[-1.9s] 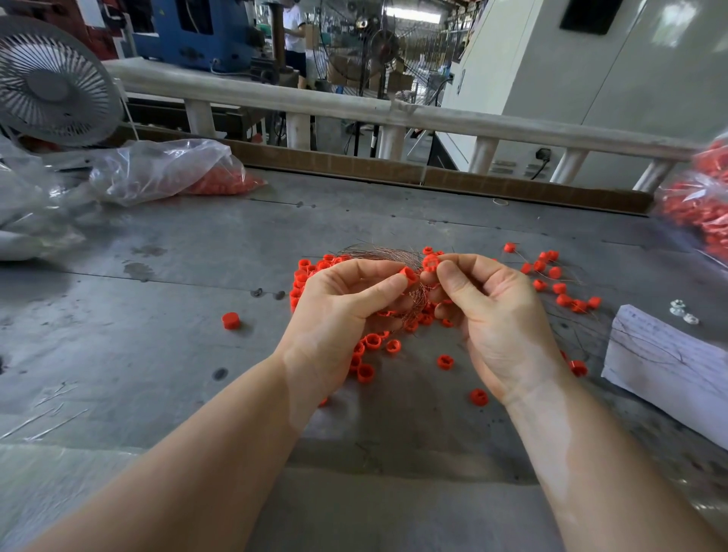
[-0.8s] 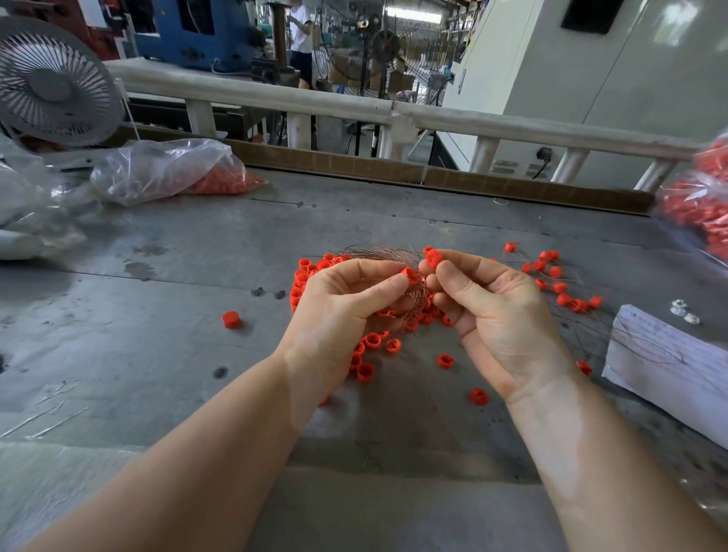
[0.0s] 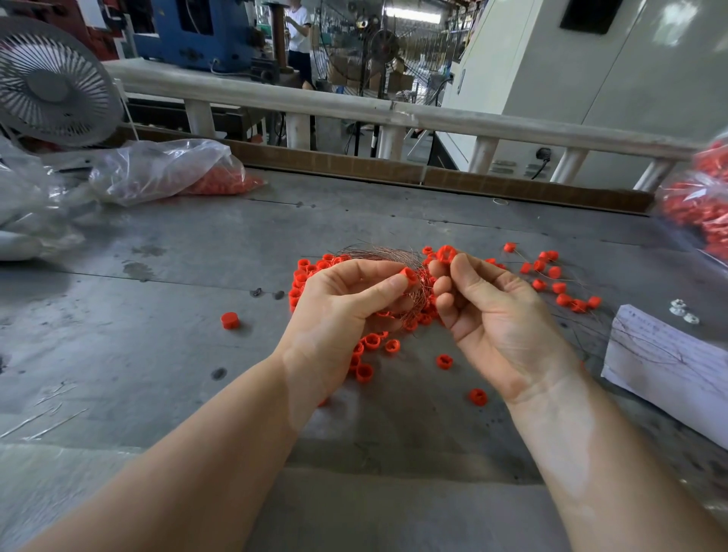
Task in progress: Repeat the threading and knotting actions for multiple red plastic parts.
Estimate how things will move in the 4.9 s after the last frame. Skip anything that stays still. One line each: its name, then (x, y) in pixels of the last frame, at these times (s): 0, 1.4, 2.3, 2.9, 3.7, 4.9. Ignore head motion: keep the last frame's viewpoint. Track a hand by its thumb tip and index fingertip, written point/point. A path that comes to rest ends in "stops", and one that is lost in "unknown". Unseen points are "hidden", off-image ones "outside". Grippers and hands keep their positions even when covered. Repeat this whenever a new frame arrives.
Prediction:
thin copper wire strand: hidden (419, 288) (414, 290) (418, 292) (423, 295) (416, 274)
right hand: (453, 260)/(440, 260) (429, 269)/(424, 270) (422, 276)/(415, 278) (421, 275)/(415, 280) (417, 286)/(418, 279) (416, 284)/(421, 300)

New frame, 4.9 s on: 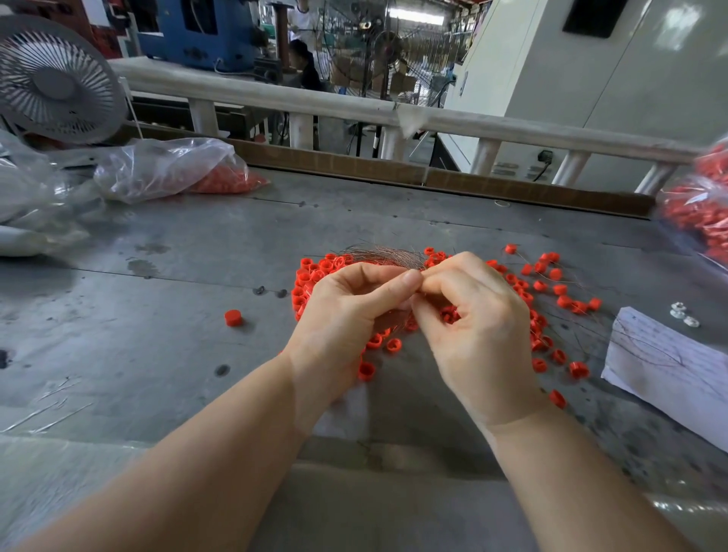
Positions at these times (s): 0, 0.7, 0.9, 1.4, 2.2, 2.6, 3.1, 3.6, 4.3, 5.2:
red plastic cap: hidden hidden hidden (412, 273) (384, 363) (374, 415) (374, 409) (419, 277) (417, 280) (414, 274)
thin copper wire strand: (419, 273) hidden hidden hidden hidden (409, 295) (414, 293) (419, 291) hidden (417, 292)
left hand: (421, 281)/(412, 284) (414, 283)/(423, 273) (414, 283)/(424, 274) (409, 266)/(427, 282) (414, 287)/(422, 268) (404, 289)/(413, 282) (389, 279)/(399, 275) (439, 301)/(413, 272) (418, 286)/(430, 269) (413, 285)/(418, 259)
right hand: (418, 284)/(423, 299) (412, 276)/(408, 264) (412, 278)/(411, 265) (408, 282)/(404, 255) (419, 293)/(408, 288) (402, 302)/(397, 294) (376, 403)/(370, 397) (409, 290)/(417, 290) (407, 289)/(407, 260) (414, 282)/(417, 261)

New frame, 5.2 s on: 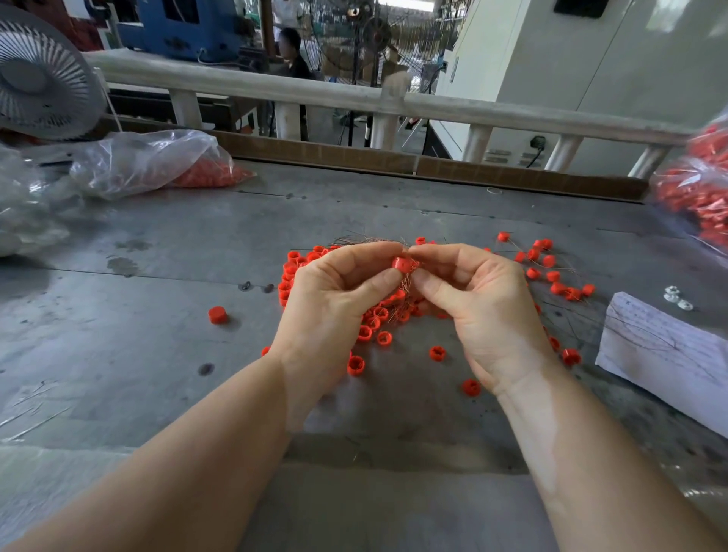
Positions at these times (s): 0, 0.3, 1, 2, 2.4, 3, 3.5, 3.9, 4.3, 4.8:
red plastic cap: (403, 264) (405, 259) (406, 268) hidden hidden (418, 275) (412, 266) (409, 261) (403, 268) (404, 267)
left hand: (401, 275)/(406, 248) (409, 278)/(412, 252) (411, 282)/(417, 252) (426, 301)/(429, 259) (426, 299)/(425, 258) (420, 279)/(419, 266) (408, 271)/(416, 254) (398, 273)/(408, 257) (400, 282)/(412, 259) (401, 283)/(410, 257)
right hand: (403, 272)/(405, 250) (408, 264)/(414, 248) (417, 274)/(416, 269) (416, 275)/(406, 275) (415, 271)/(400, 270) (428, 243)/(407, 294) (417, 262)/(404, 277) (410, 266)/(403, 250) (409, 264)/(409, 251) (411, 261)/(410, 250)

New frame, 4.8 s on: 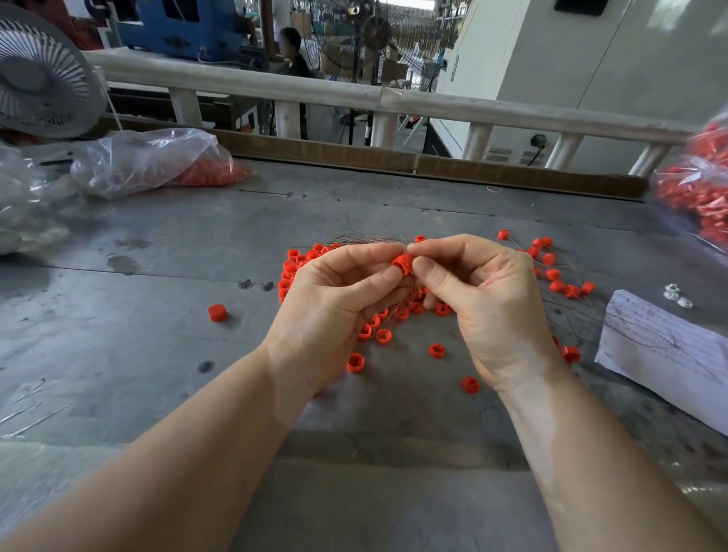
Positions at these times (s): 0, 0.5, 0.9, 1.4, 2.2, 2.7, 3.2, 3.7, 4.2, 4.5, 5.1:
red plastic cap: (403, 264) (407, 261) (413, 262) (403, 261) (404, 254) (410, 260) (413, 261) (409, 266) (415, 264) (419, 260) (426, 263)
thin copper wire strand: hidden hidden hidden (407, 280) (407, 276) hidden hidden hidden hidden hidden (394, 373)
left hand: (400, 280)/(409, 254) (406, 277)/(416, 248) (411, 276)/(422, 250) (398, 256)/(413, 267) (405, 266)/(413, 254) (411, 278)/(412, 255) (419, 276)/(416, 251) (414, 271)/(417, 255) (415, 271)/(418, 251) (424, 269)/(423, 247) (425, 278)/(429, 259)
right hand: (410, 259)/(409, 247) (409, 263)/(405, 253) (412, 263)/(406, 258) (403, 264)/(400, 245) (408, 262)/(408, 247) (407, 259)/(405, 247) (421, 260)/(406, 253) (416, 273)/(400, 254) (431, 250)/(404, 251) (442, 240)/(404, 248) (437, 245)/(414, 259)

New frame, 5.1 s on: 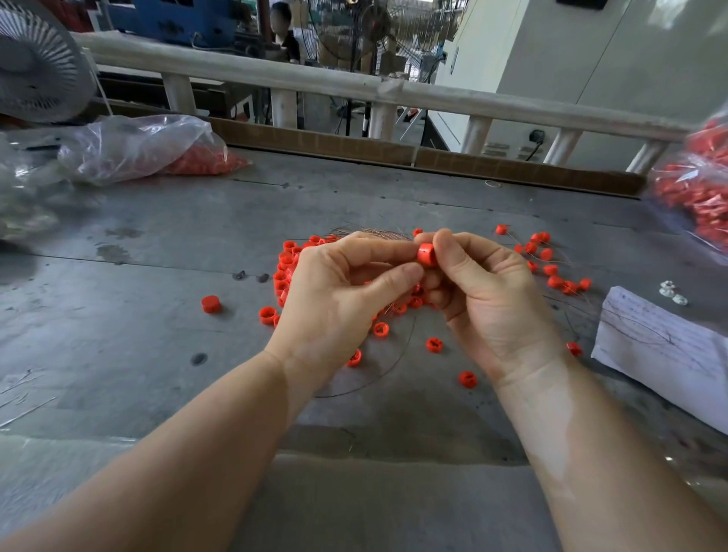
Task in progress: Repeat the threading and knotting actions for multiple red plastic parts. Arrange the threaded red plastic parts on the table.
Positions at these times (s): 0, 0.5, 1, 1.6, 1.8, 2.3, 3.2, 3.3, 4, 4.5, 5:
red plastic cap: (427, 255) (412, 254) (409, 261) (401, 253) (401, 258) (360, 232) (347, 231) (344, 233) (543, 381) (543, 380) hidden
thin copper wire strand: (392, 368) (393, 349) (442, 306) (399, 281) (400, 282) (390, 256) (402, 243) (401, 246) (580, 284) hidden hidden
left hand: (425, 270)/(430, 252) (414, 264)/(426, 261) (423, 276)/(417, 276) (396, 255)/(406, 257) (397, 254)/(408, 261) (356, 225)/(373, 237) (339, 222)/(358, 231) (338, 225)/(356, 233) (373, 255)/(379, 254) (376, 278)/(386, 275) (363, 277)/(359, 249)
right hand: (438, 237)/(414, 251) (425, 231)/(407, 250) (415, 259)/(405, 259) (391, 272)/(394, 258) (389, 272)/(394, 266) (403, 270)/(404, 273) (462, 254)/(449, 252) (460, 254)/(447, 253) (605, 283)/(589, 269) (597, 283)/(591, 256) (443, 279)/(436, 275)

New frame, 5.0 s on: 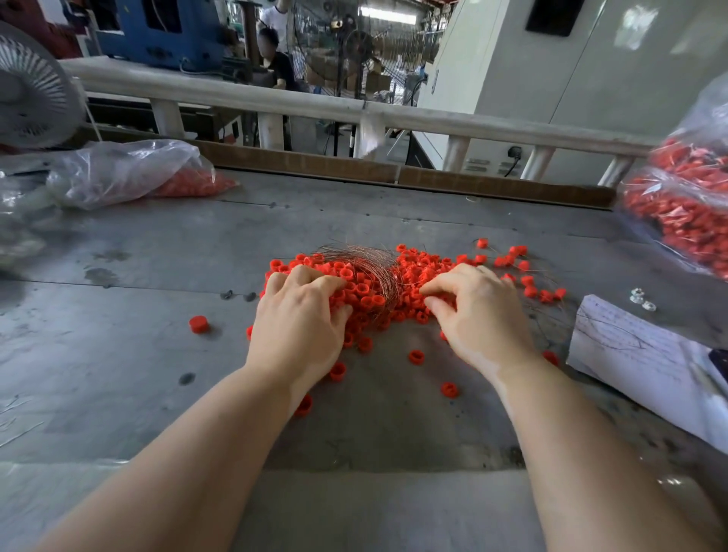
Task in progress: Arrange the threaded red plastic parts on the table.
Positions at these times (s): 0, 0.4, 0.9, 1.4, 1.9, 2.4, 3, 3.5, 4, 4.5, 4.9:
thin copper wire strand: hidden hidden hidden hidden (378, 294) (390, 282) (416, 265) (425, 260) (383, 288) (380, 292) (370, 276)
left hand: (347, 293)/(343, 266) (343, 299)/(341, 280) (348, 303)/(342, 295) (353, 281)/(349, 281) (350, 277)/(351, 268) (350, 277)/(353, 271) (356, 283)/(369, 265) (359, 294)/(372, 281) (367, 291)/(388, 282) (376, 294)/(383, 289) (339, 256)/(346, 261)
right hand: (424, 293)/(417, 289) (417, 306)/(410, 291) (390, 306)/(376, 297) (387, 304)/(366, 290) (382, 306)/(370, 302) (401, 279)/(390, 283) (437, 245)/(440, 227) (463, 232)/(470, 218) (392, 289)/(378, 258) (382, 297)/(376, 275) (400, 285)/(392, 288)

